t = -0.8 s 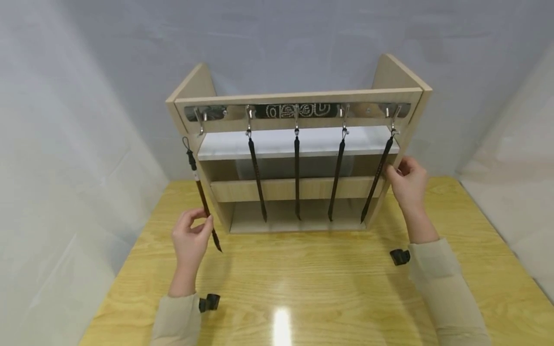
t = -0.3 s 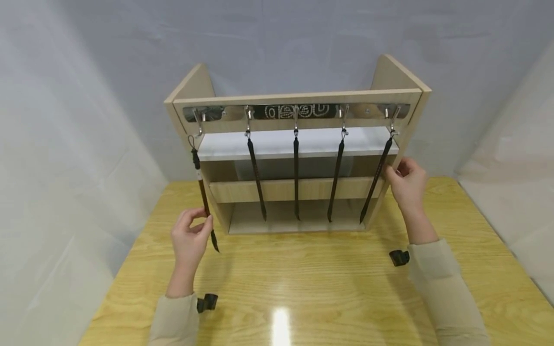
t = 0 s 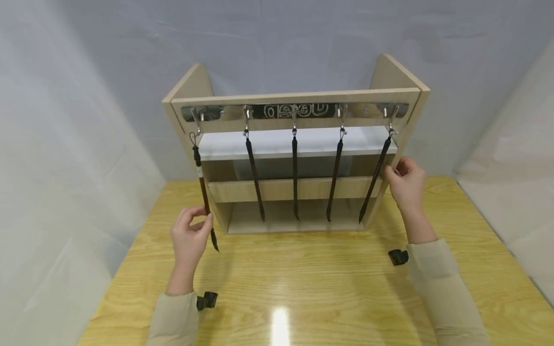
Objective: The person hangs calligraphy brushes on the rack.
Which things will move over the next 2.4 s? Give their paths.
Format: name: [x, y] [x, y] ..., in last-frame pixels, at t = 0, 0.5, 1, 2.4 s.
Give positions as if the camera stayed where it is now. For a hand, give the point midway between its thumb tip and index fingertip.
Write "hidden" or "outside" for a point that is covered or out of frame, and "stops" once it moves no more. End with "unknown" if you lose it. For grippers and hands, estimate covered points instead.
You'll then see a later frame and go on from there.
brown calligraphy brush with white label: [205, 197] [205, 197] [207, 197] [218, 185]
left hand: [204, 212] [204, 212] [206, 211] [219, 198]

